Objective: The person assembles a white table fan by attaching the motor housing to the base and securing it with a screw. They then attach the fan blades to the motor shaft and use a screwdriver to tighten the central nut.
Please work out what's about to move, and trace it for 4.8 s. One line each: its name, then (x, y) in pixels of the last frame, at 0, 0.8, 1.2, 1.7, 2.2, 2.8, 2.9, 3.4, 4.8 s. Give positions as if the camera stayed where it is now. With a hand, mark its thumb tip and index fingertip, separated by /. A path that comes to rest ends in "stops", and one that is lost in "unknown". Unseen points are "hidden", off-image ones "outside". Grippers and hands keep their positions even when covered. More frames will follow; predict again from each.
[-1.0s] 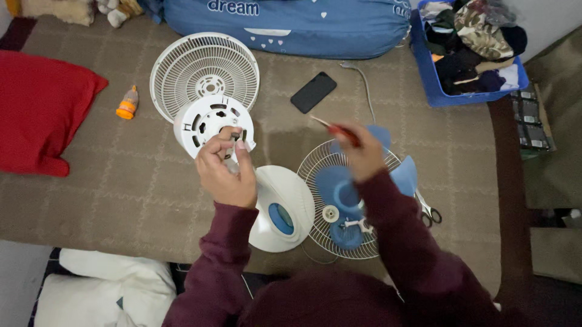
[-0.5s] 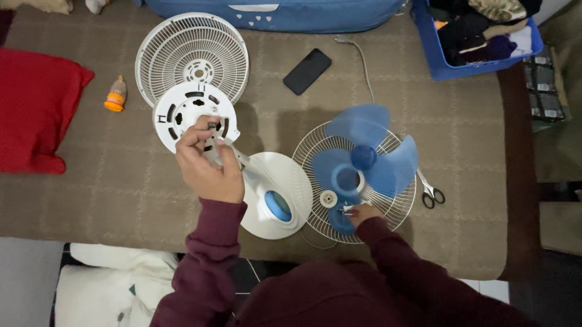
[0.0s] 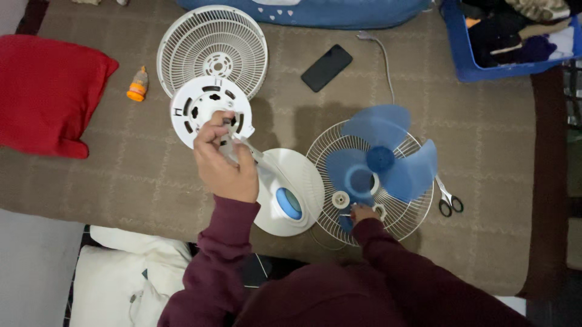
red-handled screwdriver: (352, 214) (281, 73) (257, 70) (255, 70) (248, 72) (229, 88) (226, 89) (223, 93) (225, 86)
left hand: (238, 144)/(224, 129) (245, 139)/(246, 126) (226, 131)/(232, 119) (230, 151)/(234, 130) (229, 151)/(227, 133) stops
right hand: (349, 210)/(350, 208) (263, 75)/(261, 73) (236, 72)/(234, 72) (234, 73)/(234, 75) (230, 75)/(227, 72) (215, 94)/(207, 84) (213, 95)/(205, 87) (214, 97)/(206, 91) (206, 90)/(203, 80)

